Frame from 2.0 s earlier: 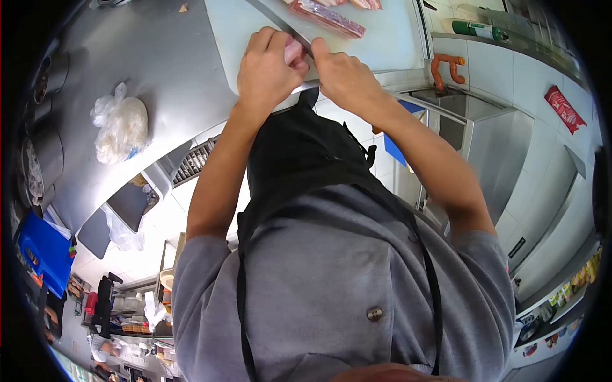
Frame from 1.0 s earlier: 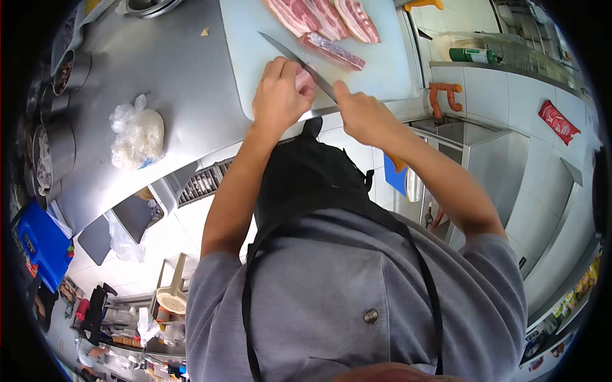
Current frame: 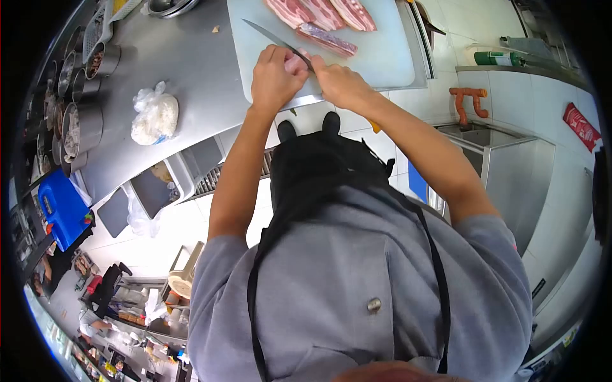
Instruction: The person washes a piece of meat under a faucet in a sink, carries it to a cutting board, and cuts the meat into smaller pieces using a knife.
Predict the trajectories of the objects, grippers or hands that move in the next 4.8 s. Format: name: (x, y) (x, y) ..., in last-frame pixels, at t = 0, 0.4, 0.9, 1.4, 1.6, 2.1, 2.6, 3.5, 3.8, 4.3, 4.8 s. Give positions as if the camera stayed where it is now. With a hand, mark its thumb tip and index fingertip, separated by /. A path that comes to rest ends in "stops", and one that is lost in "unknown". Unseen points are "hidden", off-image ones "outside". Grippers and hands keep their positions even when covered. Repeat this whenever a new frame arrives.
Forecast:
long knife with yellow handle: (294, 51) (291, 50) (308, 64) (333, 76) (339, 72) (323, 64) (307, 70) (300, 63) (307, 69) (314, 69) (293, 56)
left hand: (298, 65)/(290, 54) (301, 65)/(292, 55) (301, 66)/(292, 57) (301, 66)/(291, 56) (299, 67)/(290, 57) (289, 72)/(283, 63) (297, 68)/(291, 60) (292, 73)/(287, 59) (291, 74)/(283, 61) (292, 75)/(278, 65) (292, 77)/(278, 62)
right hand: (327, 78)/(319, 61) (322, 76)/(309, 50) (339, 91)/(325, 69) (362, 99)/(360, 89) (359, 102)/(361, 95) (351, 94)/(349, 79) (344, 103)/(340, 88) (330, 89)/(326, 78) (329, 96)/(334, 79) (346, 102)/(364, 93) (318, 80)/(331, 64)

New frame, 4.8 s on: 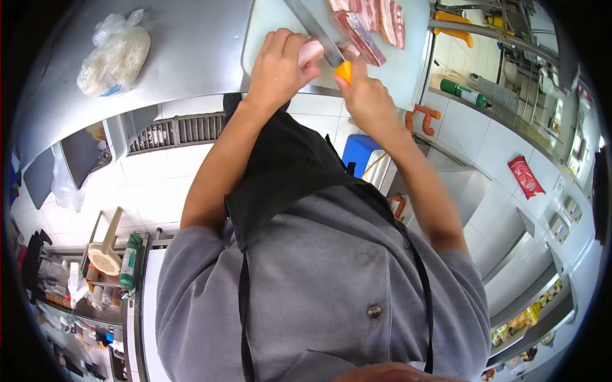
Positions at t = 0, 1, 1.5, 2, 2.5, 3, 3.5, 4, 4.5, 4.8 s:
long knife with yellow handle: (322, 40) (307, 34) (336, 66) (335, 72) (328, 61) (325, 65) (324, 46) (335, 82) (311, 57) (332, 79)
pink strip of pork belly: (309, 53) (309, 56) (308, 59) (308, 61) (306, 59) (303, 61) (300, 61) (300, 64) stops
left hand: (308, 61)/(306, 39) (310, 62)/(308, 45) (307, 60)/(308, 46) (307, 59)/(310, 48) (307, 59)/(309, 47) (307, 57)/(310, 47) (303, 59)/(307, 48) (299, 64)/(299, 53) stops
right hand: (338, 77)/(359, 67) (328, 68)/(342, 58) (357, 110)/(373, 103) (359, 114)/(375, 107) (349, 96)/(364, 87) (342, 99)/(356, 89) (344, 74)/(353, 60) (361, 122)/(374, 114) (321, 90)/(336, 81) (354, 115)/(370, 105)

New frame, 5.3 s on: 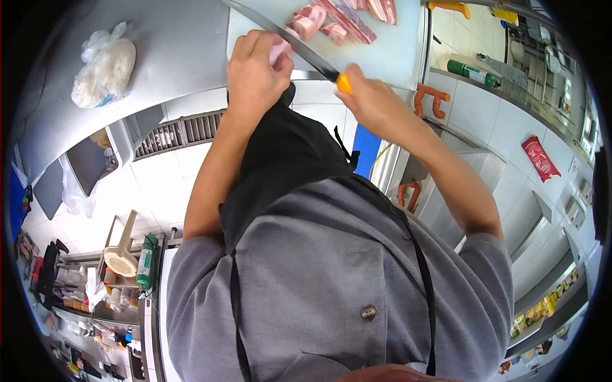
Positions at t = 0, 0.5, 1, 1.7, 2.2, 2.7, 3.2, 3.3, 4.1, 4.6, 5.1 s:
long knife with yellow handle: (308, 53) (289, 22) (295, 48) (321, 79) (291, 55) (293, 58) (288, 31) (287, 31) (311, 70) (282, 31) (291, 41)
pink strip of pork belly: (279, 52) (273, 55) (271, 56) (277, 57) (271, 58) (269, 57) (264, 57) (266, 52) (276, 44) stops
left hand: (282, 53)/(280, 39) (274, 61)/(271, 45) (275, 63)/(265, 47) (274, 61)/(273, 45) (271, 63)/(268, 46) (271, 59)/(267, 44) (273, 60)/(264, 44) (278, 54)/(266, 38) (280, 47)/(274, 35) (279, 45)/(274, 33) (275, 45)/(272, 33)
right hand: (335, 88)/(350, 75) (312, 47)/(321, 30) (322, 85)/(339, 73) (355, 125)/(373, 115) (317, 87)/(335, 76) (319, 90)/(333, 79) (313, 62)/(326, 44) (314, 61)/(328, 43) (337, 123)/(353, 113) (292, 63)/(308, 53) (304, 75)/(319, 68)

